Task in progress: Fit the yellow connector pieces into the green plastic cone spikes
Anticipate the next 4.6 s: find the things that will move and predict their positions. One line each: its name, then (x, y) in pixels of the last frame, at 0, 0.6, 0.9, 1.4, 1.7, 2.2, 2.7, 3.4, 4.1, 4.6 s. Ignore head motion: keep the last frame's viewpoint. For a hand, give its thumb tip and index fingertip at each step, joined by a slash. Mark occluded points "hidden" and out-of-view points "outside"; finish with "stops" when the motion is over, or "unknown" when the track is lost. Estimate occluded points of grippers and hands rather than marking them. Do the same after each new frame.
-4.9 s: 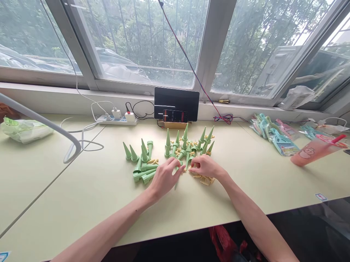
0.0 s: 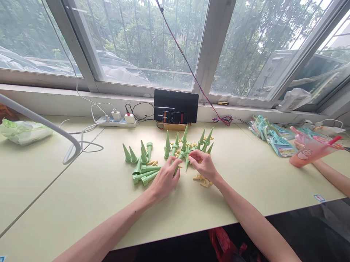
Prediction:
yellow connector piece: (189, 156) (187, 159) (183, 162) (183, 164) (182, 165) stops
left hand: (178, 169)/(183, 165) (175, 165)/(179, 159) (175, 166)/(179, 159) (178, 168)/(181, 161) (178, 169)/(181, 162) stops
right hand: (189, 158)/(189, 159) (188, 160)/(188, 160) (187, 162)/(186, 161) (186, 165)/(183, 162) (185, 166)/(182, 163) stops

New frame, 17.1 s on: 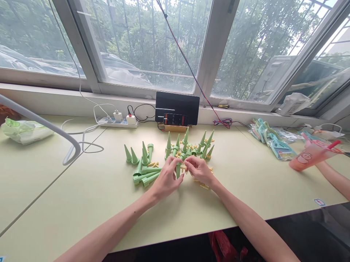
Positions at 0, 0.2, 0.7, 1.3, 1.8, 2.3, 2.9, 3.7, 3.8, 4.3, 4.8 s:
green plastic cone spike: (178, 171) (178, 170) (178, 170) (179, 172) (184, 171) (167, 155) (158, 149) (159, 151) (162, 150) (158, 148) (156, 148)
yellow connector piece: (183, 167) (184, 168) (184, 168) (184, 165) (189, 162) (175, 157) (162, 146) (162, 150) stops
left hand: (182, 174)/(184, 165) (181, 174)/(183, 164) (181, 173)/(185, 165) (175, 172)/(185, 164) (182, 172)/(186, 162) (172, 158)/(172, 156) (162, 151)/(159, 154) (162, 152)/(160, 159) (163, 153)/(162, 157) (161, 156)/(163, 155) (161, 158)/(163, 154)
right hand: (185, 163)/(184, 166) (186, 162)/(186, 166) (189, 160)/(196, 169) (192, 157)/(192, 168) (192, 156)/(191, 162) (192, 157)/(198, 171) (192, 157)/(197, 170) (191, 157)/(196, 171) stops

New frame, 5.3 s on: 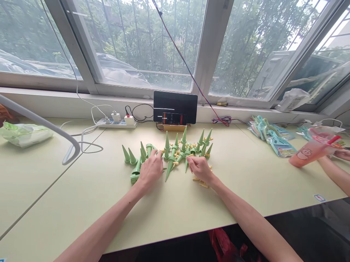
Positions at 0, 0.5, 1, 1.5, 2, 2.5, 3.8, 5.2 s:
left hand: (161, 159)/(163, 155) (161, 159)/(163, 158) (163, 159)/(164, 158) (164, 159)/(164, 154) (166, 159)/(165, 153) (166, 156)/(166, 156) (184, 178)/(184, 183) (183, 179)/(183, 186)
right hand: (187, 158)/(194, 171) (187, 158)/(194, 171) (187, 158)/(193, 171) (187, 158)/(194, 171) (186, 159)/(193, 171) (190, 155)/(195, 168) (206, 164)/(204, 164) (209, 166)/(208, 169)

